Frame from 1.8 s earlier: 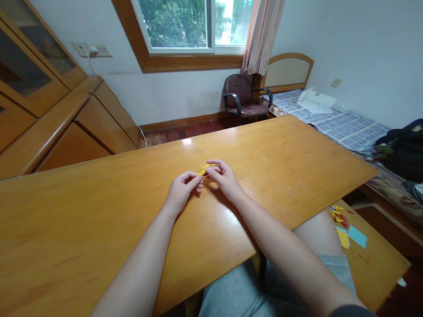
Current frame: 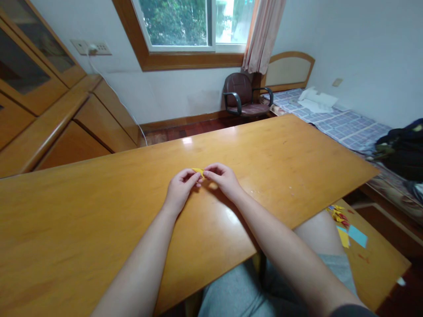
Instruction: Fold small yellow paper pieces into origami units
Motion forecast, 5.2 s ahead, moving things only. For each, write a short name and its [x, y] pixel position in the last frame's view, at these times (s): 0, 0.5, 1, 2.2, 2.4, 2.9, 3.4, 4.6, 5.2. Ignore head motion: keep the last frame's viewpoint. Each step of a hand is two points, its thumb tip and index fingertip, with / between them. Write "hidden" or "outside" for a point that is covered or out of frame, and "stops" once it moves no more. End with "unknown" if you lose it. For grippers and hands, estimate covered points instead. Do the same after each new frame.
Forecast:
right hand: [204, 174]/[205, 172] [203, 175]/[204, 176] [202, 176]/[201, 179] [203, 177]/[200, 179] [203, 176]/[199, 176] [201, 180]/[200, 181] [202, 181]/[201, 183] [201, 177]/[205, 179] [202, 178]/[205, 179]

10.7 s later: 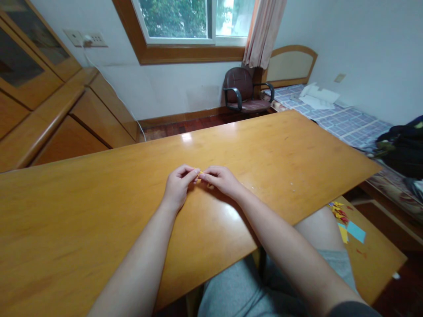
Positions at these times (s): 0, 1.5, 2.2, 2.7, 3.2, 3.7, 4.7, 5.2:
left hand: [200, 172]/[197, 176] [197, 170]/[195, 177] [199, 170]/[197, 174] [204, 176]/[203, 180] [205, 176]/[204, 180] [203, 177]/[202, 182] stops
right hand: [199, 176]/[200, 182] [203, 175]/[201, 182] [206, 169]/[207, 172] [208, 168]/[208, 167] [204, 172]/[205, 175] stops

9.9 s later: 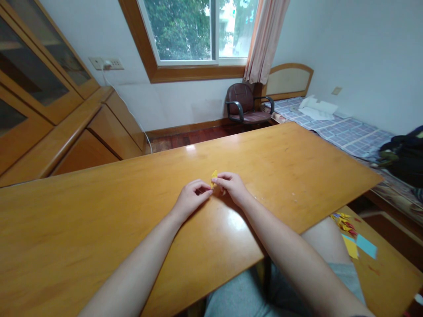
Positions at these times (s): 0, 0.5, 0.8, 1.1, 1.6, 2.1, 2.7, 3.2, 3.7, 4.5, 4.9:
left hand: [212, 191]/[211, 192] [212, 188]/[211, 192] [210, 188]/[208, 193] [208, 187]/[205, 192] [207, 184]/[204, 183] [207, 184]/[204, 182] [208, 185]/[204, 183] [208, 187]/[205, 184] [206, 188]/[205, 187] [207, 187]/[208, 189] [208, 186]/[202, 180]
right hand: [212, 180]/[216, 186] [211, 181]/[215, 187] [209, 183]/[211, 188] [210, 182]/[212, 177] [210, 182]/[214, 178] [209, 183]/[213, 180] stops

